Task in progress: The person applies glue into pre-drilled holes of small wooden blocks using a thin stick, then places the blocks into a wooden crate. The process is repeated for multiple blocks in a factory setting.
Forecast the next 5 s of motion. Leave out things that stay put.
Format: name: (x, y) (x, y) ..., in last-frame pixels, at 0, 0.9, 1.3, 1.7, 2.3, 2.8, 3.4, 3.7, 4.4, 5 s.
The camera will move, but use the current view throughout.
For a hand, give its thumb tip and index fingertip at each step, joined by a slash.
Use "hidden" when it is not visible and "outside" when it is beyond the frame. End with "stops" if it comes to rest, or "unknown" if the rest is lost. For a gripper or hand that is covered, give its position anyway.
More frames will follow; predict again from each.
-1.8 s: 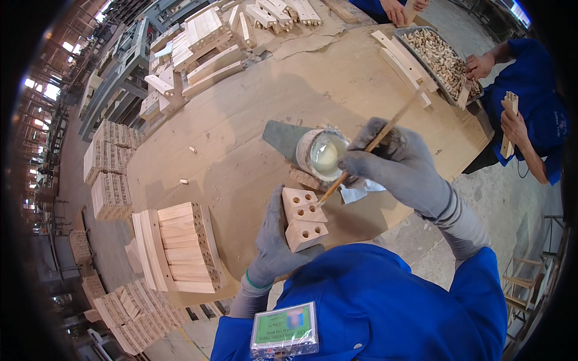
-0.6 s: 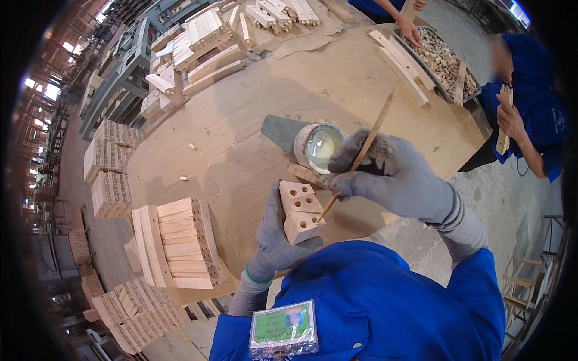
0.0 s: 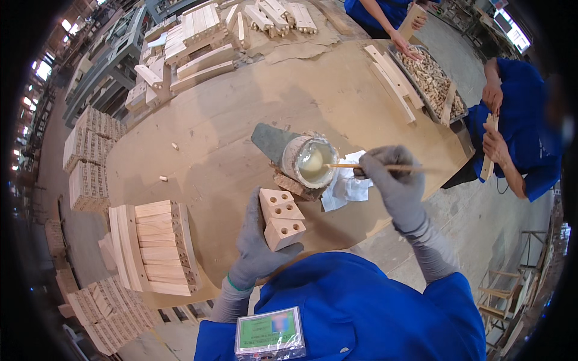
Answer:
thin wooden glue stick: (379, 167) (381, 175) (364, 182) (344, 182) (380, 197) (520, 186) (512, 192) (507, 185) (462, 176) (375, 225)
bundle of three drilled wooden blocks: (281, 218) (277, 216) (290, 218) (293, 222) (297, 238) (405, 168) (369, 120) (362, 104) (379, 94) (379, 94)
left hand: (301, 246)/(257, 192) (298, 244)/(254, 191) (304, 244)/(262, 190) (305, 246)/(262, 191) (313, 256)/(263, 203) (370, 140)/(359, 121) (340, 86)/(340, 91) (340, 65)/(328, 77) (378, 173)/(371, 168) (285, 248)/(252, 238)
right hand: (363, 165)/(366, 164) (368, 174)/(370, 169) (360, 176)/(362, 166) (317, 206)/(319, 191) (364, 225)/(359, 205) (525, 192)/(527, 184) (512, 193)/(514, 191) (505, 187)/(507, 182) (460, 181)/(462, 175) (375, 234)/(371, 229)

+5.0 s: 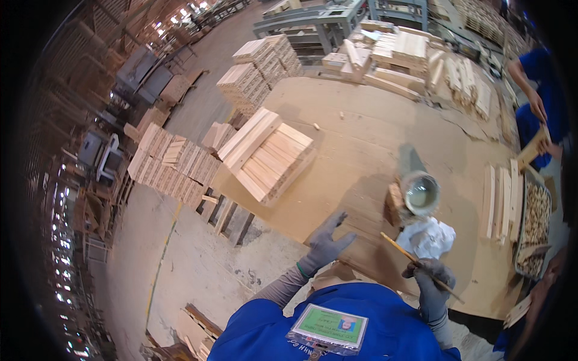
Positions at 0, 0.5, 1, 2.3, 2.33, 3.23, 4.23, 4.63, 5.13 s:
thin wooden glue stick: (421, 267) (330, 214) (343, 197) (332, 171) (336, 174) (449, 220) (432, 252) (425, 247) (455, 212)
pair of drilled wooden blocks: (246, 137) (245, 133) (256, 139) (298, 176) (302, 178) (368, 184) (366, 211) (369, 220) (374, 232)
left hand: (353, 236)/(341, 210) (266, 148)/(248, 121) (278, 152)/(266, 124) (315, 198)/(308, 165) (321, 203)/(315, 169) (368, 216)/(369, 183) (359, 232)/(363, 205) (359, 242)/(367, 211) (358, 252)/(370, 219)
right hand: (415, 274)/(417, 267) (324, 223)/(321, 214) (335, 196)/(333, 188) (314, 180)/(322, 148) (315, 186)/(324, 152) (441, 212)/(445, 208) (421, 245)/(431, 242) (414, 246)/(426, 239) (438, 206)/(439, 209)

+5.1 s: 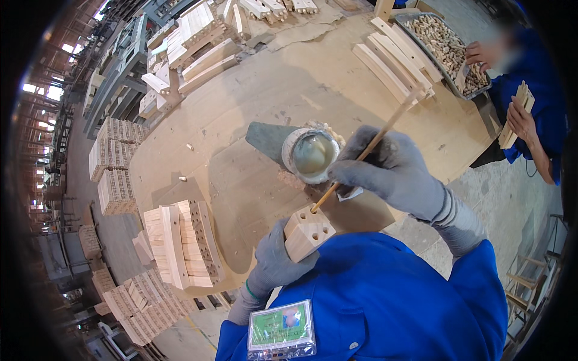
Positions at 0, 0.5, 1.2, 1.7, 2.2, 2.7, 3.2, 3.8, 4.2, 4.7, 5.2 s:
thin wooden glue stick: (365, 153) (367, 147) (361, 144) (362, 160) (366, 154) (366, 155) (376, 160) (314, 174) (291, 219) (399, 159) (363, 207)
pair of drilled wooden blocks: (308, 233) (308, 234) (311, 232) (308, 226) (306, 227) (304, 229) (302, 229) (304, 240) (220, 218) (237, 236) (265, 232)
left hand: (316, 255)/(294, 221) (317, 255)/(294, 220) (320, 253)/(296, 216) (319, 249)/(293, 216) (317, 248)/(295, 216) (315, 251)/(292, 216) (314, 251)/(287, 217) (312, 228)/(325, 230) (247, 240)/(216, 170) (275, 247)/(249, 226) (291, 247)/(265, 220)
right hand: (338, 172)/(342, 168) (338, 163)/(338, 164) (332, 163)/(332, 164) (342, 171)/(343, 171) (341, 167)/(341, 163) (345, 179)/(336, 164) (354, 186)/(348, 172) (274, 185)/(261, 135) (276, 258)/(249, 192) (371, 167)/(371, 153) (347, 202)/(352, 196)

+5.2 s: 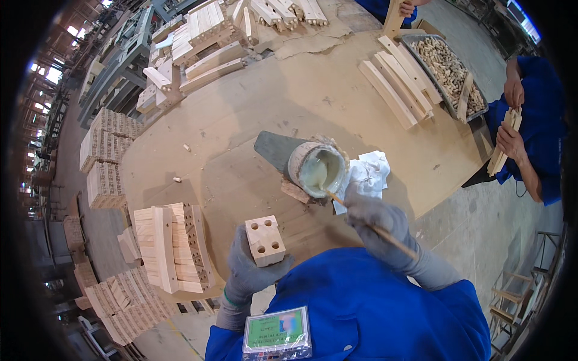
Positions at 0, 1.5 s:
thin wooden glue stick: (366, 221) (372, 172)
pair of drilled wooden blocks: (265, 240) (304, 248)
left hand: (290, 257)/(265, 228) (319, 268)/(301, 234)
right hand: (350, 215)/(356, 210) (347, 198)/(350, 192)

